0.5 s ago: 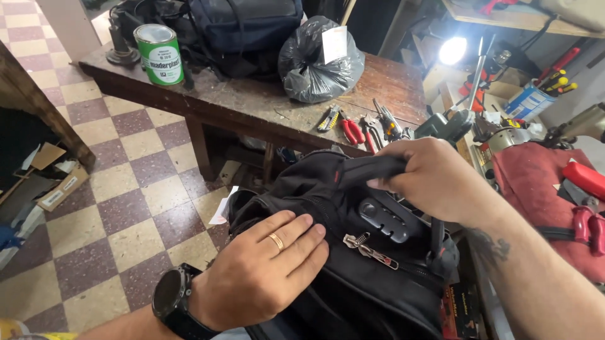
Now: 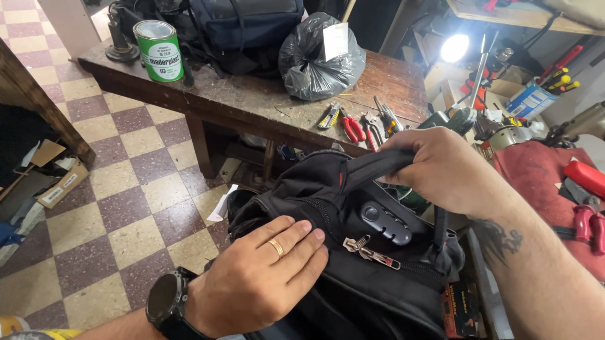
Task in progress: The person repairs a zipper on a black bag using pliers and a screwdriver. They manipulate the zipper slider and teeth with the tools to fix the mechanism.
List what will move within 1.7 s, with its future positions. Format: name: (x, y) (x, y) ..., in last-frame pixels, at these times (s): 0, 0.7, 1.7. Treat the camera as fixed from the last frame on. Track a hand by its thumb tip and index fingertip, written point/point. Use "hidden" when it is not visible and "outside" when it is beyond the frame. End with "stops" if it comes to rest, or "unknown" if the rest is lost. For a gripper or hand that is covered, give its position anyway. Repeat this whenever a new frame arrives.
left hand: (312, 263)/(323, 253) (310, 240)/(309, 194) (297, 207)/(305, 165)
right hand: (386, 178)/(374, 175) (387, 188)/(381, 172) (442, 211)/(423, 165)

